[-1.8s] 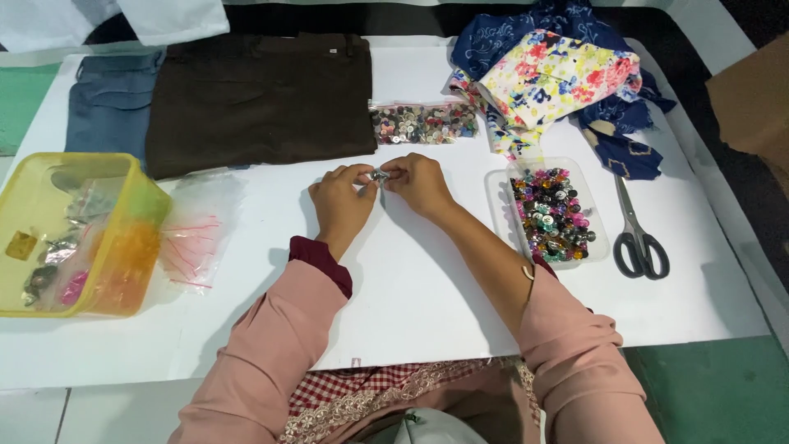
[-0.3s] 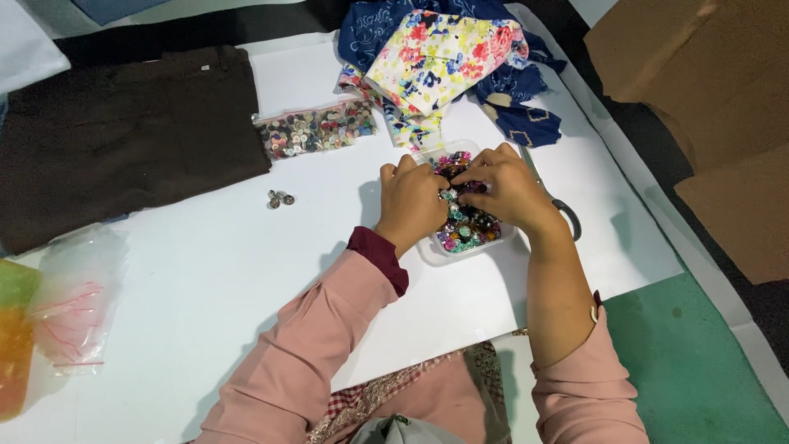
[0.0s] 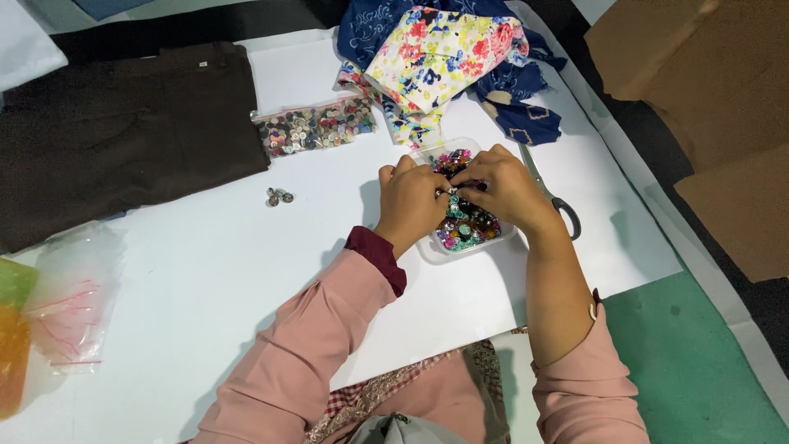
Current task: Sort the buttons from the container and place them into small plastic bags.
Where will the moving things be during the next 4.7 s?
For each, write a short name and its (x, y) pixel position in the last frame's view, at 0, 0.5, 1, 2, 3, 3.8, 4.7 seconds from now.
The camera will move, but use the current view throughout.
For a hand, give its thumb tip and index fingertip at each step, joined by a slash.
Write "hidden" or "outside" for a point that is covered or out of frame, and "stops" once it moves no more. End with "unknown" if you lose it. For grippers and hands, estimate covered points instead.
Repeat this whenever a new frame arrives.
silver button: hidden hidden hidden hidden (254, 218) hidden (243, 235)
silver button: hidden hidden hidden (259, 218) (244, 224) hidden (258, 234)
left hand: (441, 196)/(445, 192) (445, 184)/(444, 185) (442, 180)/(440, 181) (276, 215)/(278, 223) (276, 211)/(276, 216) (330, 229)/(326, 223) (422, 204)/(424, 195)
right hand: (459, 194)/(455, 181) (455, 196)/(456, 180) (460, 181)/(453, 173) (302, 202)/(299, 199) (299, 205)/(302, 204) (408, 181)/(402, 176) (462, 210)/(454, 197)

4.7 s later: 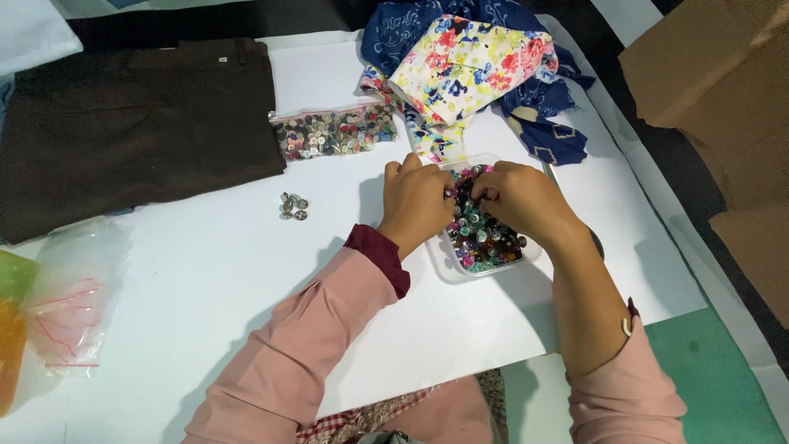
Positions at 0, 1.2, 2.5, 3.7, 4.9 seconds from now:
silver button: (285, 215) (285, 215) (285, 215) (285, 215) (317, 213)
silver button: hidden hidden hidden (484, 176) (333, 203)
left hand: (446, 201)/(448, 192) (454, 197)/(458, 191) (462, 224)/(464, 212) (420, 226)/(427, 225) (323, 217)/(316, 214)
right hand: (487, 209)/(480, 196) (479, 215)/(470, 202) (479, 221)/(474, 209) (487, 175)/(483, 167) (347, 207)/(341, 201)

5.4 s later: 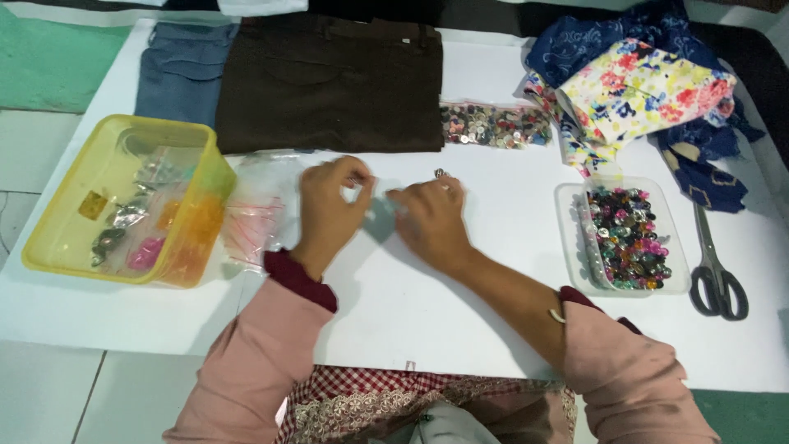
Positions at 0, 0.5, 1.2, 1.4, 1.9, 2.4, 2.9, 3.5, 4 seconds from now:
small clear zip bag: hidden hidden (258, 205) (251, 206) (333, 170) (420, 148) (408, 164) (410, 170) (405, 181)
silver button: (445, 195) (429, 193) (429, 193) (429, 193) hidden hidden hidden hidden hidden
left hand: (374, 182)/(369, 178) (252, 189)/(253, 174) (260, 196)/(250, 174) (253, 191)/(240, 163) (336, 177)/(330, 157) (420, 143)/(420, 140) (411, 165)/(403, 164) (405, 166)/(405, 178) (414, 188)/(417, 151)
right hand: (400, 209)/(393, 197) (268, 225)/(264, 216) (282, 206)/(262, 192) (282, 202)/(260, 194) (349, 169)/(349, 163) (427, 145)/(431, 134) (422, 164)/(421, 156) (416, 175)/(413, 168) (413, 179)/(415, 166)

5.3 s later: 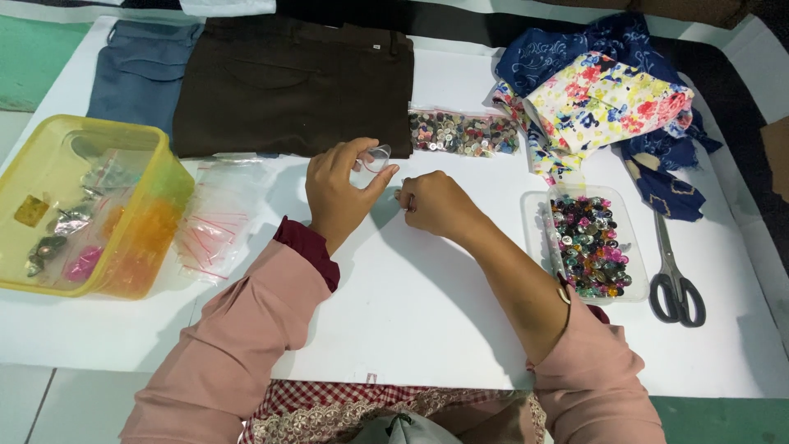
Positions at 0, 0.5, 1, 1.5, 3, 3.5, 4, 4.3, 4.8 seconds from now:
small clear zip bag: (372, 164) (391, 176) (386, 177) (382, 175) (380, 170) (378, 169) (380, 170) (384, 177) (387, 176)
left hand: (394, 167)/(374, 144) (416, 185)/(395, 163) (411, 183)/(392, 153) (405, 181)/(389, 154) (403, 175)/(386, 147) (404, 174)/(387, 147) (404, 177)/(389, 149) (411, 182)/(397, 153) (407, 184)/(396, 151)
right hand: (411, 213)/(405, 206) (399, 163)/(404, 147) (404, 158)/(404, 143) (422, 204)/(417, 190) (412, 192)/(403, 185) (406, 199)/(402, 197) (414, 161)/(415, 149) (394, 168)/(391, 156) (415, 150)/(410, 144)

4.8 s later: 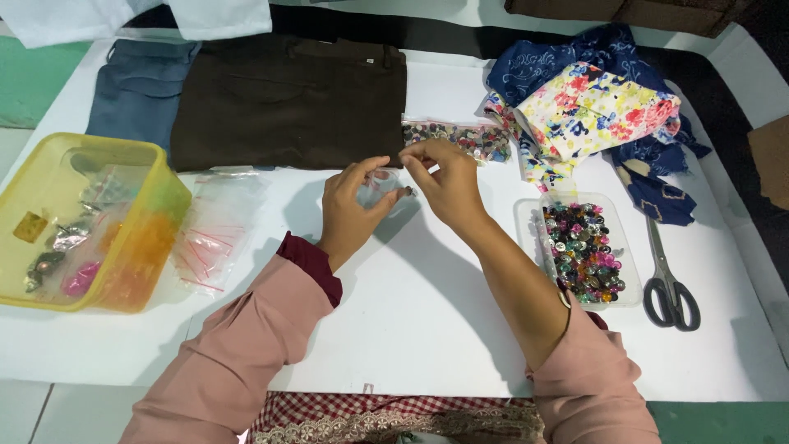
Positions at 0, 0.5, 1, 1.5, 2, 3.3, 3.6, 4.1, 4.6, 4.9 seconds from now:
small clear zip bag: (380, 185) (377, 181) (381, 184) (385, 185) (391, 180) (64, 250) (89, 261) (107, 256) (94, 255) (84, 254)
left hand: (399, 192)/(388, 160) (399, 188)/(382, 153) (403, 193)/(386, 154) (404, 195)/(387, 153) (402, 195)/(394, 159) (91, 248)/(76, 247) (73, 247)/(82, 242) (100, 266)/(92, 257) (192, 191)/(207, 187) (394, 185)/(396, 188)
right hand: (407, 160)/(402, 153) (415, 196)/(406, 191) (397, 175)/(392, 164) (410, 173)/(389, 168) (401, 182)/(397, 173) (99, 242)/(87, 225) (141, 240)/(129, 250) (156, 262)/(162, 264) (291, 234)/(239, 241) (457, 223)/(435, 211)

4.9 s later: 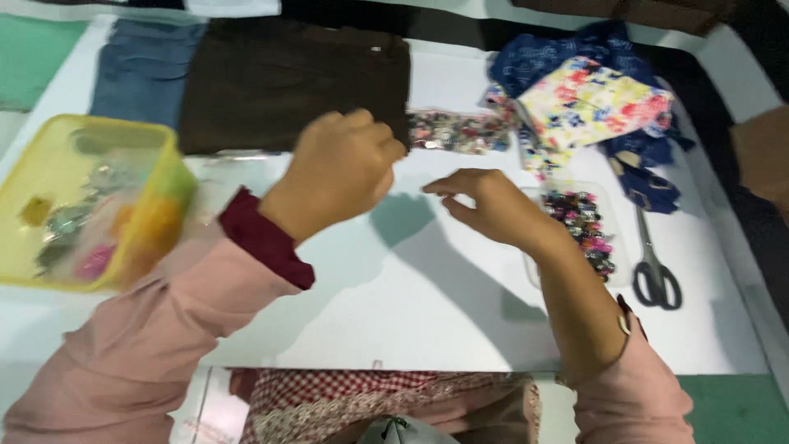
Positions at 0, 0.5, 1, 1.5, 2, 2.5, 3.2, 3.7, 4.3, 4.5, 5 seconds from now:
dark round button: hidden hidden hidden hidden hidden hidden (481, 192) (436, 186) (432, 183) stops
left hand: (385, 162)/(387, 164) (552, 229)/(545, 230) (557, 249)/(546, 242) (567, 230)/(568, 226) (564, 220)/(578, 215) (566, 212)/(588, 196) (427, 182)/(430, 166) (417, 182)/(423, 167) (452, 182)/(469, 172) (499, 207)/(515, 203) (554, 240)/(556, 234)
right hand: (447, 202)/(425, 190) (589, 235)/(579, 217) (576, 250)/(568, 230) (584, 231)/(580, 221) (585, 225)/(580, 205) (604, 225)/(585, 199) (483, 199)/(479, 181) (441, 189)/(436, 180) (483, 176)/(486, 157) (571, 185)/(569, 166) (585, 263)/(580, 239)

